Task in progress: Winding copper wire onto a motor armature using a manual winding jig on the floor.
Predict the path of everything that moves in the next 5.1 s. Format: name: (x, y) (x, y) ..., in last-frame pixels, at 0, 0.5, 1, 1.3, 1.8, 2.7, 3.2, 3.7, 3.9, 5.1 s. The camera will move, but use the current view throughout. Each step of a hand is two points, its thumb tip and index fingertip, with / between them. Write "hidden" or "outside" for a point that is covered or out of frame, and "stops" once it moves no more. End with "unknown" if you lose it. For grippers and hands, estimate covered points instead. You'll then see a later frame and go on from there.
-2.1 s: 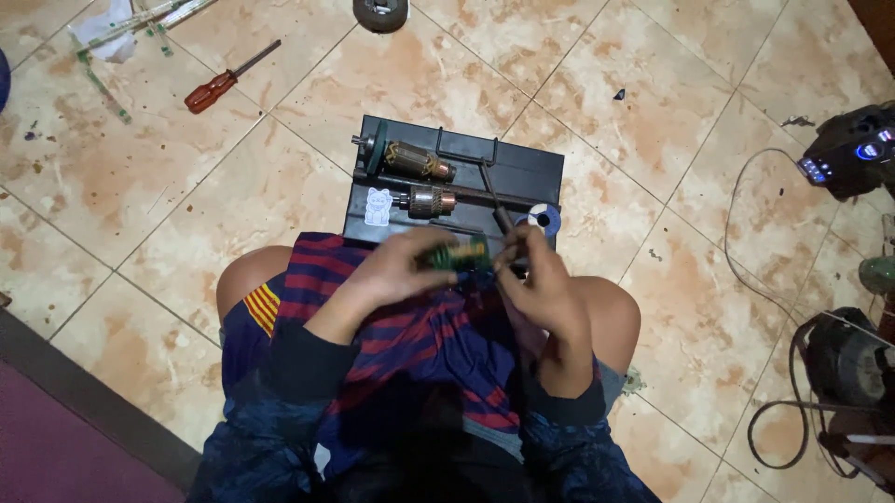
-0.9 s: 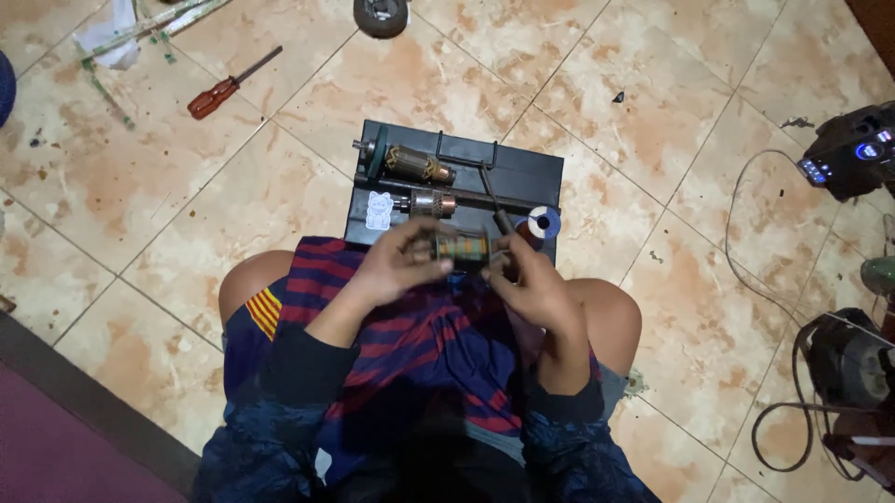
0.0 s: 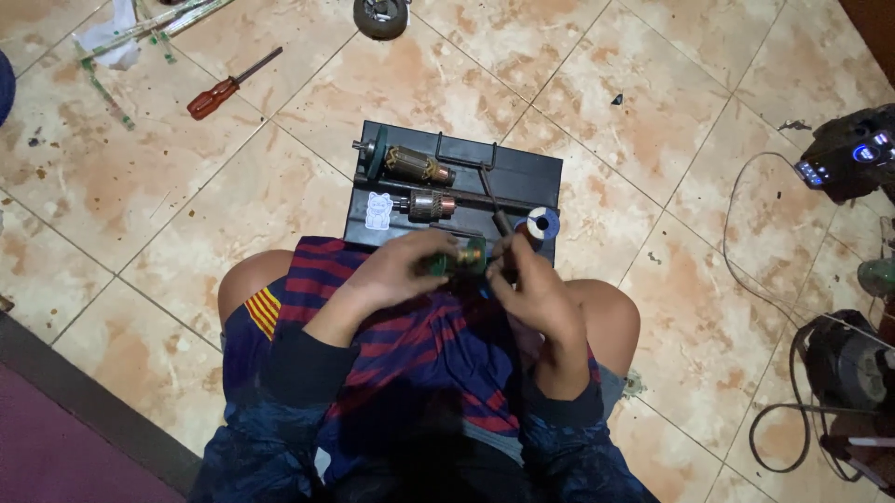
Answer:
green spool of copper wire: (459, 258) (463, 280) (459, 243) (445, 238) (451, 270) (425, 247) (419, 241) (423, 245) (420, 243) (432, 252)
blue plastic spool: (468, 286) (471, 274) (474, 262) (475, 250) (484, 218) (472, 256) (457, 255) (463, 257) (461, 255) (453, 267)
left hand: (445, 283)/(457, 251) (448, 294)/(466, 269) (446, 258)/(444, 223) (447, 261)/(424, 241) (460, 289)/(467, 251) (463, 253)/(446, 233) (449, 245)/(435, 233) (450, 256)/(439, 237) (449, 252)/(437, 236) (446, 259)/(441, 237)
right hand: (490, 276)/(493, 255) (485, 274)/(487, 251) (472, 268)/(473, 257) (474, 263)/(479, 247) (484, 249)/(492, 235) (485, 240)/(492, 261) (462, 260)/(468, 235) (484, 235)/(474, 249) (479, 241)/(470, 234) (460, 253)/(457, 250)

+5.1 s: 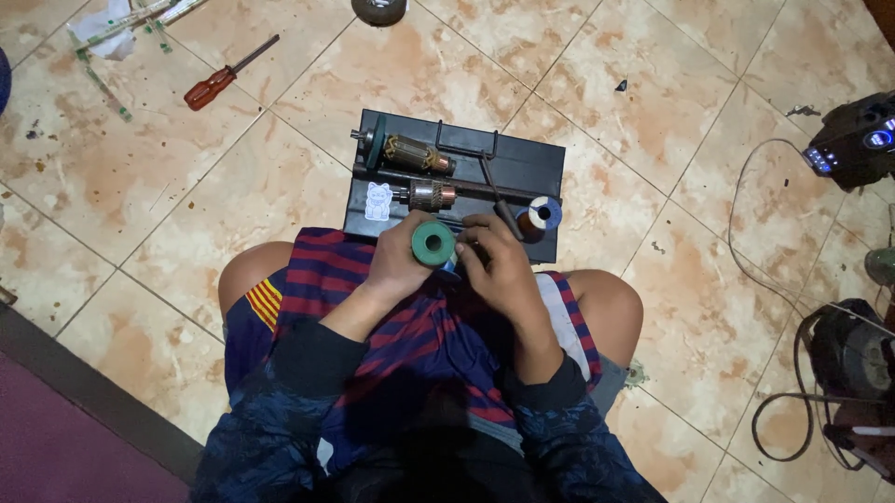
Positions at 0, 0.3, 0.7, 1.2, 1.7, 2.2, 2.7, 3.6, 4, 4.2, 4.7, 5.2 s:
green spool of copper wire: (432, 245) (434, 247) (431, 241) (433, 243) (428, 238) (432, 241) (427, 239) (404, 223) (414, 230) (414, 230) (424, 233) (424, 233)
blue plastic spool: (452, 260) (452, 266) (451, 262) (456, 265) (452, 255) (453, 259) (446, 258) (475, 214) (470, 223) (476, 219) (526, 161) (530, 168)
left hand: (446, 251)/(441, 228) (445, 250)/(443, 231) (443, 248)/(440, 225) (449, 252)/(440, 230) (446, 245)/(435, 223) (442, 234)/(429, 217) (438, 226)/(423, 211) (436, 226)/(418, 209) (444, 234)/(426, 215) (445, 233)/(428, 215) (454, 242)/(439, 223) (459, 243)/(445, 229)
right hand: (460, 246)/(457, 242) (460, 242)/(457, 245) (463, 236)/(464, 244) (461, 236)/(464, 246) (465, 240)/(464, 240) (465, 237)/(465, 238) (465, 234)/(466, 237) (491, 229)/(499, 223) (482, 242)/(493, 208) (486, 243)/(500, 202) (519, 168)/(544, 142) (485, 206)/(499, 189)

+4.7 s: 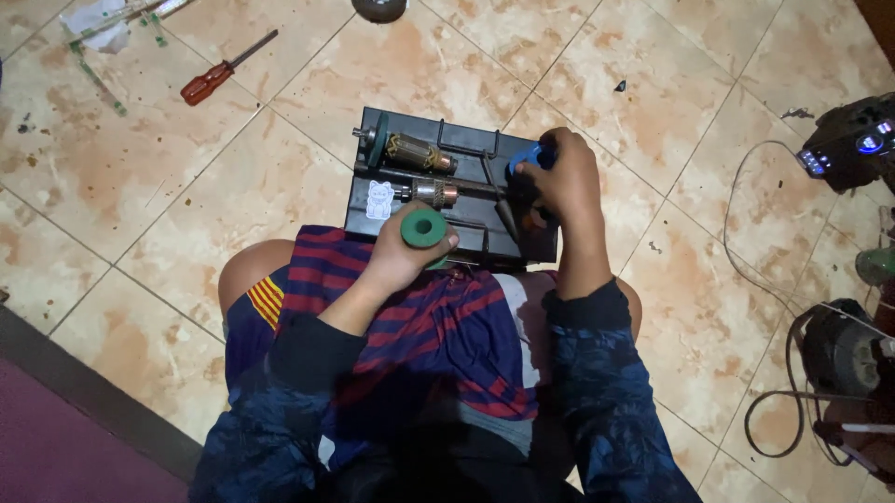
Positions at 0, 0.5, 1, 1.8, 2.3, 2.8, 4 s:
green spool of copper wire: (425, 233) (426, 233) (428, 237) (450, 261) (443, 242) (440, 234) (449, 273)
left hand: (455, 242)/(440, 224) (460, 244)/(447, 229) (457, 250)/(447, 228) (441, 258)/(450, 250) (450, 250)/(446, 228) (434, 227)/(435, 216) (456, 266)/(461, 267)
right hand: (519, 169)/(545, 144) (487, 207)/(502, 190) (466, 249)/(463, 243) (469, 248)/(466, 245) (461, 243)/(463, 249) (458, 242)/(453, 249) (469, 248)/(468, 253)

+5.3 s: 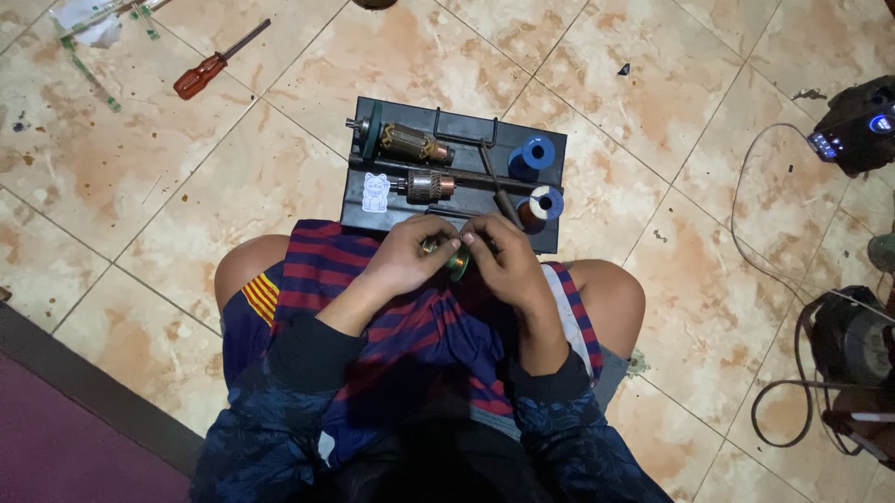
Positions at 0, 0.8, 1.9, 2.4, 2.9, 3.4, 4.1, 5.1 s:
left hand: (455, 248)/(457, 242) (453, 242)/(456, 239) (452, 242)/(453, 239) (442, 226)/(445, 223) (451, 234)/(457, 226) (440, 223)/(447, 222) (440, 217)/(447, 217) (430, 210)/(437, 208)
right hand: (465, 234)/(462, 235) (464, 229)/(463, 233) (488, 237)/(488, 232) (454, 270)/(460, 221) (462, 247)/(465, 223) (452, 259)/(462, 218) (456, 270)/(462, 223) (490, 224)/(454, 227)

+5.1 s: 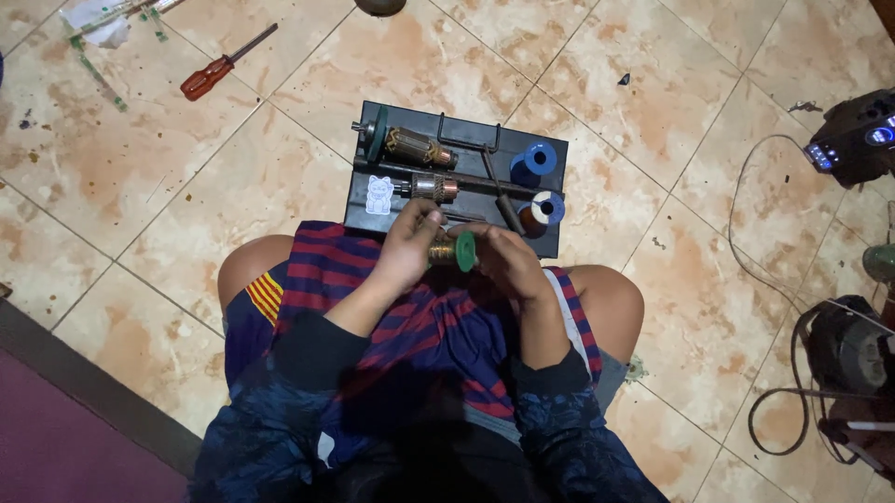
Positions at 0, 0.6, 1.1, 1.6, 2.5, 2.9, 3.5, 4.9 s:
green spool of copper wire: (447, 250) (439, 238) (441, 227) (438, 229) (448, 224) (452, 220) stops
right hand: (492, 228)/(455, 231) (445, 255)/(449, 234) (446, 237)/(452, 237) (439, 233)/(445, 233) (455, 225)/(452, 222) stops

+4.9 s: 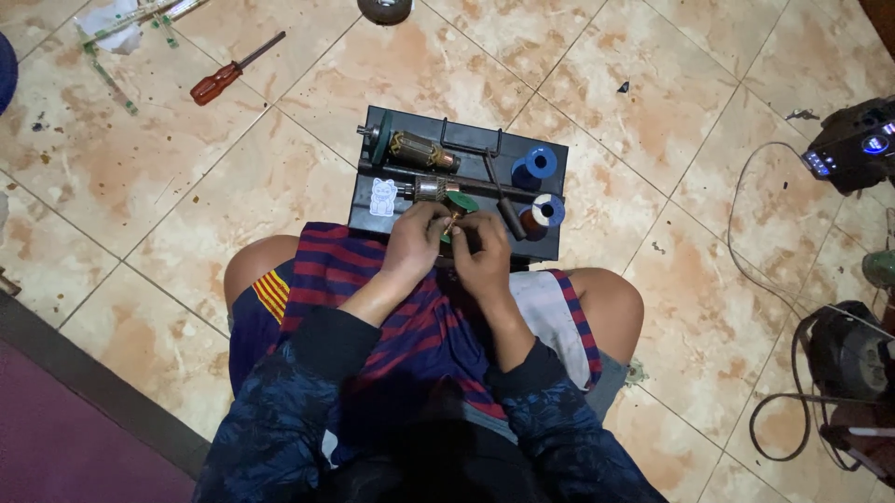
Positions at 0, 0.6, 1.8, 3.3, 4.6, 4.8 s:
green spool of copper wire: (454, 218) (465, 220) (450, 227) (522, 229) (553, 169) (552, 169)
left hand: (448, 221)/(450, 216) (439, 214)/(445, 213) (454, 242)/(454, 216) (457, 265)/(453, 193) (432, 222)/(423, 196) (433, 223)/(425, 198)
right hand: (457, 226)/(456, 226) (458, 224)/(476, 220) (463, 235)/(462, 238) (526, 234)/(535, 219) (540, 188)/(565, 165) (546, 187)/(562, 164)

